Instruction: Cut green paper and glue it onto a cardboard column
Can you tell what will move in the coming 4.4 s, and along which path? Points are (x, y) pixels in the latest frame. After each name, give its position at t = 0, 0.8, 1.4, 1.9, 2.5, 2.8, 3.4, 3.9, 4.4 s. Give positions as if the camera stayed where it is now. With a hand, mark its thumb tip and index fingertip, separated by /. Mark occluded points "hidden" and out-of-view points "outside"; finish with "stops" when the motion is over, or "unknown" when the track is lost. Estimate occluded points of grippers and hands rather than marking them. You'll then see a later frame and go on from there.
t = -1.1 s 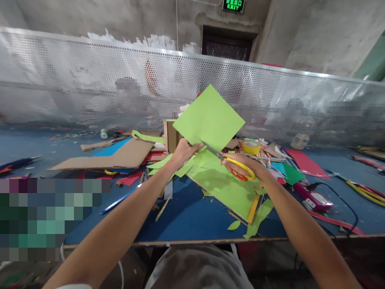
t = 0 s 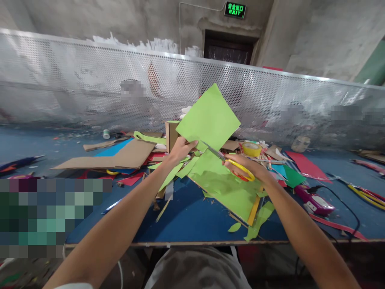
large light green paper sheet: (209, 118) (210, 120) (213, 122) (212, 123) (214, 123) (215, 124) stops

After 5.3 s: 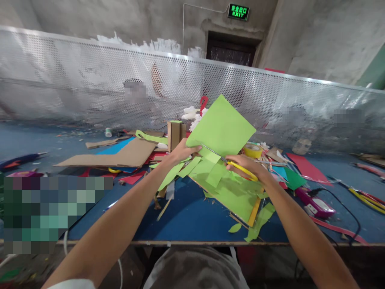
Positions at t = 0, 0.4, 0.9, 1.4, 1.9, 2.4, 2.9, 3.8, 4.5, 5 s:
large light green paper sheet: (221, 128) (222, 129) (221, 130) (220, 133) (224, 132) (224, 132) (226, 133) (224, 135) (223, 142) (219, 140)
left hand: (203, 149)/(200, 149) (203, 149)/(201, 149) (204, 150)/(200, 150) (202, 148)/(200, 148) (203, 150)/(201, 148) (202, 149)/(201, 148) (204, 151)/(203, 148) (205, 152)/(206, 145) stops

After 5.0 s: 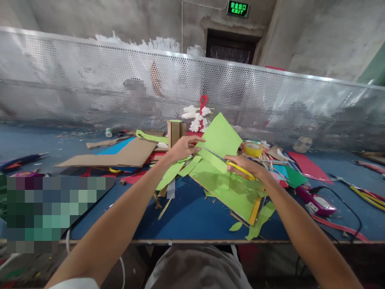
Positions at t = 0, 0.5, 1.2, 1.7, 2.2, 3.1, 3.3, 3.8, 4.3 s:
large light green paper sheet: (220, 139) (210, 152) (210, 153) (210, 155) (212, 161) (210, 159) stops
yellow and red handled scissors: (232, 165) (231, 165) (231, 165) (230, 166) (238, 163) (236, 177) (238, 181) stops
left hand: (202, 150)/(205, 143) (201, 149)/(205, 144) (201, 150)/(206, 144) (202, 152)/(206, 145) (190, 153)/(199, 147) (199, 151)/(200, 147) (200, 151)/(201, 148) (199, 157)/(198, 154) (204, 163)/(205, 160)

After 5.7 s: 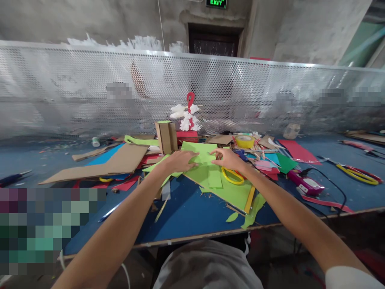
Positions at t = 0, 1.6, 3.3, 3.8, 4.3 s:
large light green paper sheet: (200, 156) (200, 156) (197, 140) (197, 136) (194, 135)
yellow and red handled scissors: (232, 174) (232, 174) (259, 164) (263, 165) (268, 166)
right hand: (212, 162)/(210, 155) (213, 164)/(210, 161) (250, 151)/(248, 150) (249, 150)/(253, 149) (223, 162)/(222, 152)

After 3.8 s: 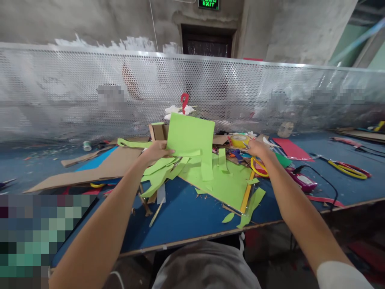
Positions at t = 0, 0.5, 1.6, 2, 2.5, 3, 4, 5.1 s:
large light green paper sheet: (191, 137) (188, 136) (187, 123) (191, 128) (197, 129) (201, 131) stops
short light green paper strip: (222, 159) (223, 161) (190, 175) (181, 180) stops
left hand: (180, 153)/(176, 149) (178, 151)/(175, 147) (180, 145)/(177, 142) (182, 148)/(179, 145) (186, 150)/(184, 144) (190, 150)/(187, 147) (190, 151)/(183, 149) (189, 151)/(182, 149)
right hand: (244, 149)/(248, 148) (219, 162)/(218, 152) (196, 178)/(190, 175) (189, 184)/(179, 176) (214, 140)/(220, 128) (212, 147)/(217, 137) stops

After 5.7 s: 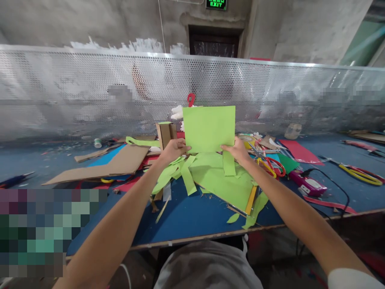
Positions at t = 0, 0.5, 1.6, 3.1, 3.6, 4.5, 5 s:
large light green paper sheet: (209, 129) (210, 129) (213, 127) (214, 121) (207, 124) (204, 125) (216, 124)
left hand: (194, 149)/(188, 148) (194, 150)/(187, 149) (196, 148)/(189, 151) (201, 149)/(199, 137) (206, 154)/(207, 145) (209, 153)/(209, 148) (191, 140)/(187, 138)
right hand: (219, 146)/(224, 138) (220, 146)/(224, 138) (220, 144)/(226, 137) (220, 141)/(224, 132) (214, 146)/(218, 139) (211, 147)/(215, 140) (220, 143)/(226, 137)

